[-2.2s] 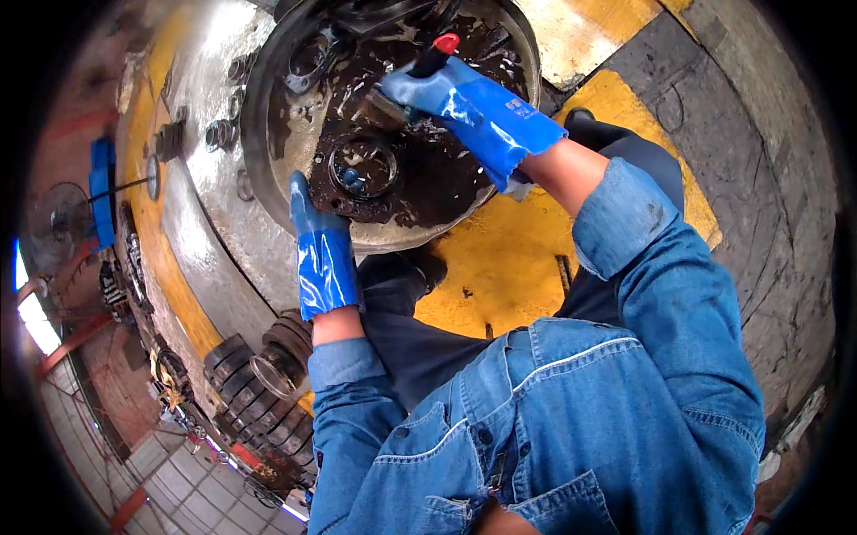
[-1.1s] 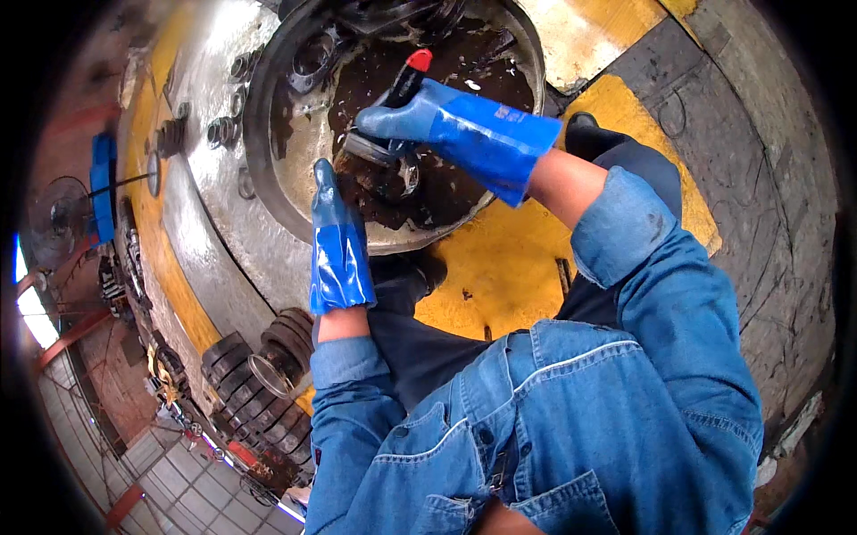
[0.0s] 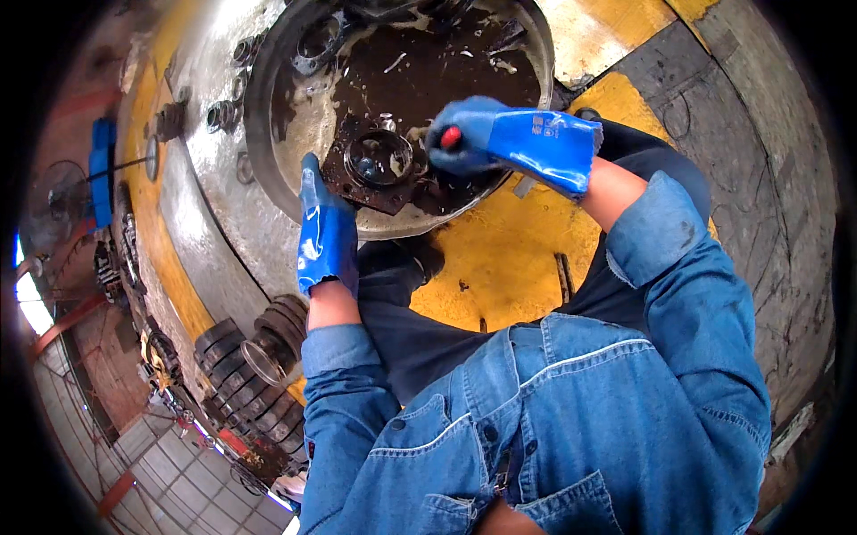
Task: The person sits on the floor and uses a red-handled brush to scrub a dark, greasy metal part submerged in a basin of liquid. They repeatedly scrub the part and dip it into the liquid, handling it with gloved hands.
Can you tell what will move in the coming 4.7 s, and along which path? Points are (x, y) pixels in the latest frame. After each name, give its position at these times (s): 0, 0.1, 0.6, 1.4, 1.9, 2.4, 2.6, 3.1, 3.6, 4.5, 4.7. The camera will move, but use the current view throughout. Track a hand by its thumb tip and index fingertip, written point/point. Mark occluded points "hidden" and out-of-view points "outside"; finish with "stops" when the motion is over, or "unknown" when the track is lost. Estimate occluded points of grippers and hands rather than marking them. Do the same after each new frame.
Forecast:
brush with red-tipped black handle: (442, 144) (435, 122) (411, 123) (415, 170) (437, 129) (423, 163) (425, 174) (405, 124) (401, 87) (478, 105) (494, 104)
dark square metal flange housing: (376, 162) (381, 160) (383, 160) (388, 169) (397, 161) (391, 160) (387, 166) (391, 168) (399, 165) (384, 159) (378, 154)
left hand: (310, 153)/(342, 140) (313, 150)/(344, 139) (317, 143)/(351, 136) (345, 143)/(360, 153) (358, 164)/(357, 148) (360, 163)/(357, 147) (367, 168)/(358, 148) (371, 151)/(369, 150) (370, 151)/(372, 156) (342, 146)/(355, 153) (338, 166)/(333, 143)
right hand: (438, 152)/(434, 145) (438, 125)/(438, 116) (407, 135)/(413, 136) (390, 164)/(401, 154) (428, 136)/(414, 139) (424, 166)/(420, 153) (400, 173)/(399, 159) (393, 150)/(399, 145) (381, 100)/(385, 99) (466, 105)/(473, 102) (475, 106)/(479, 102)

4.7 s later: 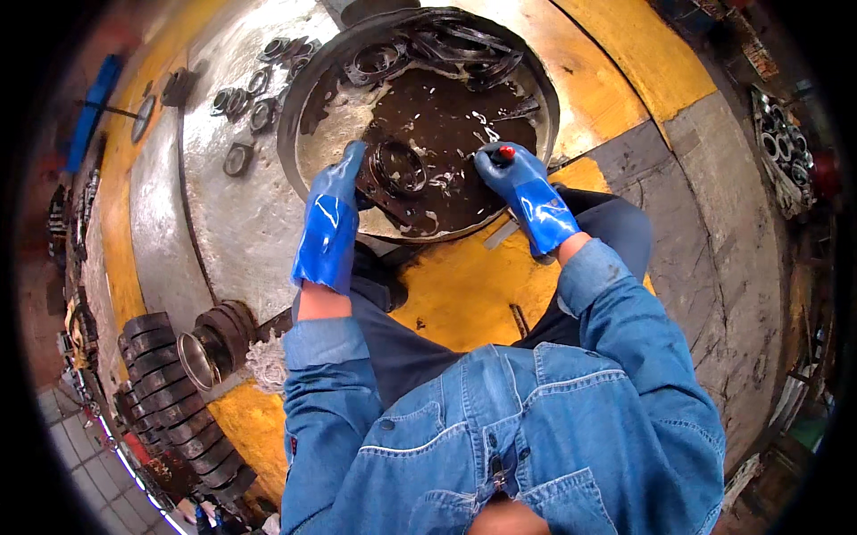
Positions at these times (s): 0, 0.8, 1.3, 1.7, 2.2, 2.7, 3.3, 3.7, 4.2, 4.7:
dark square metal flange housing: (395, 173) (407, 199) (408, 197) (405, 198) stops
left hand: (359, 171)/(359, 151) (377, 164)/(388, 169) (372, 162)/(383, 170) (367, 163)/(378, 170) (364, 163)/(378, 168) (358, 166)/(371, 171) stops

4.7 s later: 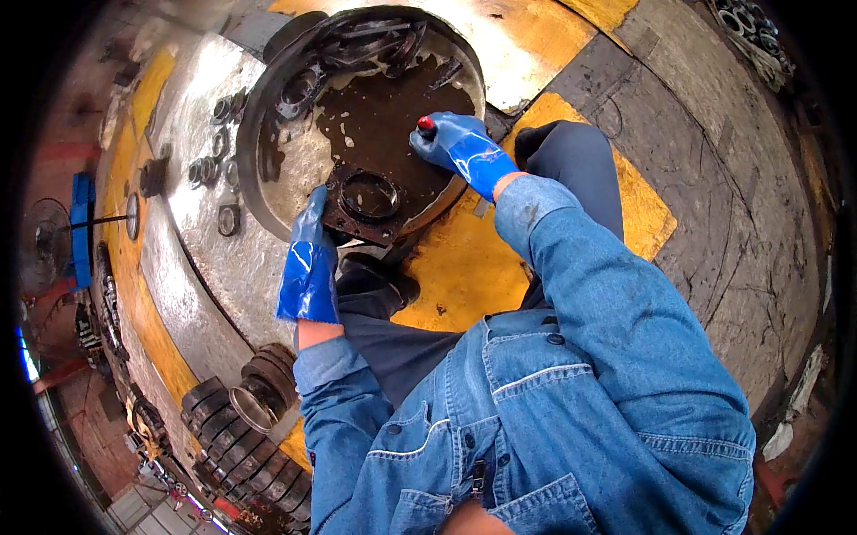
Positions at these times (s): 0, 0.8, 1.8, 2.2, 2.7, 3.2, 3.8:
brush with red-tipped black handle: (424, 131) (423, 130) (427, 140) (435, 142) (407, 165) (397, 179) (405, 121)
dark square metal flange housing: (367, 201) (366, 199) (193, 137) hidden hidden hidden hidden
dark square metal flange housing: (300, 90) (300, 90) (300, 90) (300, 90) (321, 59) (317, 62) (332, 186)
left hand: (316, 186)/(332, 189) (319, 189)/(335, 188) (168, 157)/(188, 150) (277, 123)/(285, 134) (336, 29)/(311, 16) (318, 36)/(301, 37) (292, 170)/(302, 171)
right hand: (415, 135)/(426, 133) (413, 134)/(425, 131) (417, 137)/(427, 138) (418, 142)/(425, 141) (405, 168)/(411, 158) (401, 183)/(405, 171) (395, 128)/(406, 128)

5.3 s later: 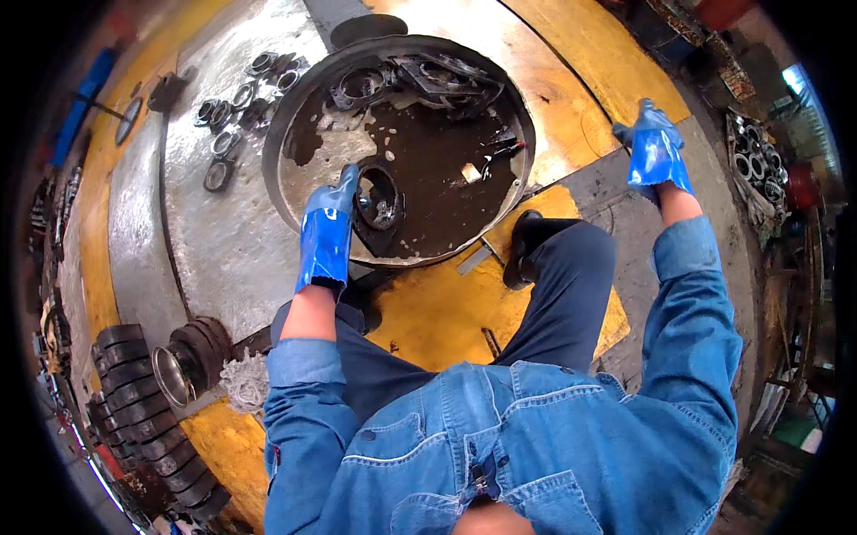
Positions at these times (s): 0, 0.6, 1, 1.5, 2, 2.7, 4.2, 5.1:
brush with red-tipped black handle: (489, 160) (489, 164) (469, 166) (412, 160) (416, 154) (405, 187) (414, 188) (408, 230)
dark square metal flange housing: (376, 203) (383, 200) (388, 200) (378, 213) (380, 209) (372, 215) (387, 217) (381, 230)
left hand: (357, 173)/(346, 196) (369, 165)/(361, 198) (367, 173)/(362, 192) (352, 172)/(353, 198) (348, 171)/(354, 198) (351, 179)/(353, 200) (377, 174)/(366, 197) (375, 179)/(370, 202)
right hand: (618, 117)/(643, 108) (487, 164)/(481, 154) (475, 167)/(466, 154) (397, 167)/(394, 166) (402, 156)/(403, 163) (386, 190)/(387, 200) (400, 202)/(396, 209) (390, 229)/(390, 208)

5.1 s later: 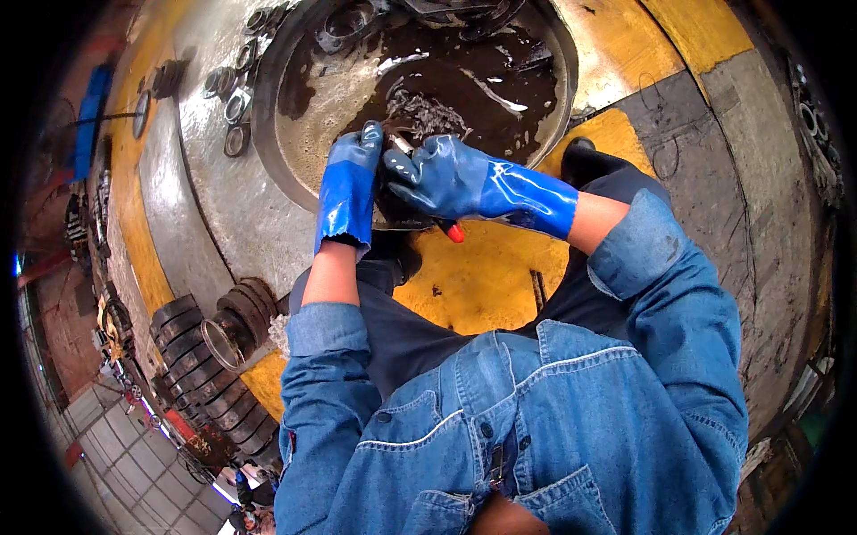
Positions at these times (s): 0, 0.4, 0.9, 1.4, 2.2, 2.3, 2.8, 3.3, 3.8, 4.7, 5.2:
brush with red-tipped black handle: (423, 182) (415, 140) (434, 131) (436, 124) (432, 135) (427, 145) (444, 113) (425, 145) (432, 137) (454, 98) (437, 171)
dark square metal flange housing: (400, 177) (404, 164) (401, 170) (401, 164) (401, 166) (396, 164) (400, 155) (395, 163) (404, 150) (403, 158) (387, 164)
left hand: (379, 125)/(382, 149) (380, 121)/(372, 144) (375, 125)/(371, 143) (363, 121)/(375, 138) (369, 138)/(372, 160) (384, 151)/(374, 168) (386, 136)/(378, 152) (376, 128)/(368, 144) (390, 112)/(404, 107) (355, 129)/(370, 147) (338, 137)/(362, 141)
right hand: (399, 185)/(397, 160) (407, 153)/(419, 143) (425, 125)/(409, 131) (420, 123)/(431, 125) (418, 141)/(423, 153) (408, 156)/(413, 163) (427, 127)/(430, 133) (419, 140)/(423, 131) (427, 148)/(431, 140) (451, 86)/(438, 116) (430, 177)/(443, 184)

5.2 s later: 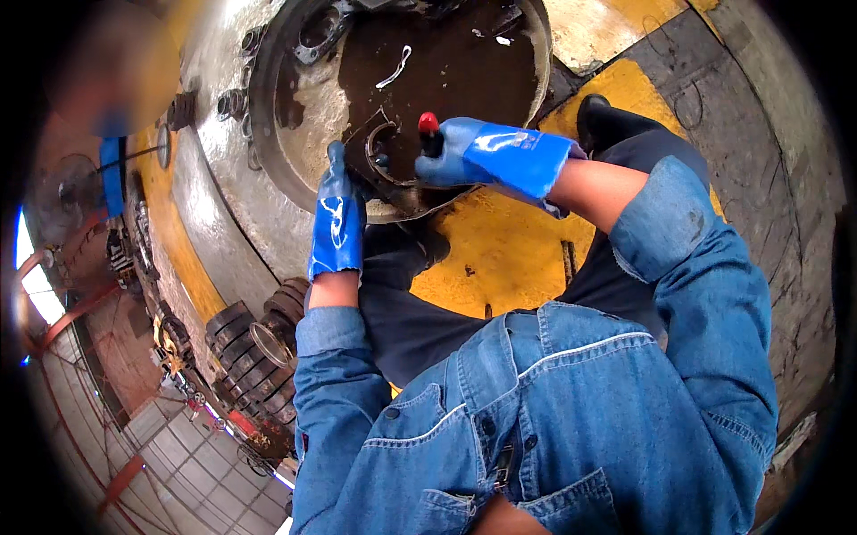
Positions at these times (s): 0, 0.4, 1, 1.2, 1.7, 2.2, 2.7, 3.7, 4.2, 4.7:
brush with red-tipped black handle: (427, 158) (416, 126) (417, 109) (412, 128) (413, 116) (426, 115) (396, 101) (444, 76) (441, 70) (406, 119)
dark square metal flange housing: (390, 156) (392, 155) (386, 152) (387, 152) (398, 162) (412, 152) (400, 156) (385, 153) (392, 152) (394, 159)
left hand: (334, 142)/(363, 139) (343, 138)/(365, 163) (373, 141)/(372, 149) (364, 133)/(367, 137) (363, 138)/(373, 139) (395, 126)/(391, 134) (363, 137)/(375, 130) (336, 139)/(350, 131) (348, 130)/(363, 128) (383, 135)/(379, 139)
right hand: (420, 166)/(438, 169) (399, 145)/(413, 154) (399, 123)/(404, 133) (412, 148)/(420, 138) (402, 132)/(410, 124) (420, 127)/(418, 135) (396, 106)/(385, 121) (418, 87)/(435, 94) (416, 82)/(429, 93) (400, 131)/(415, 131)

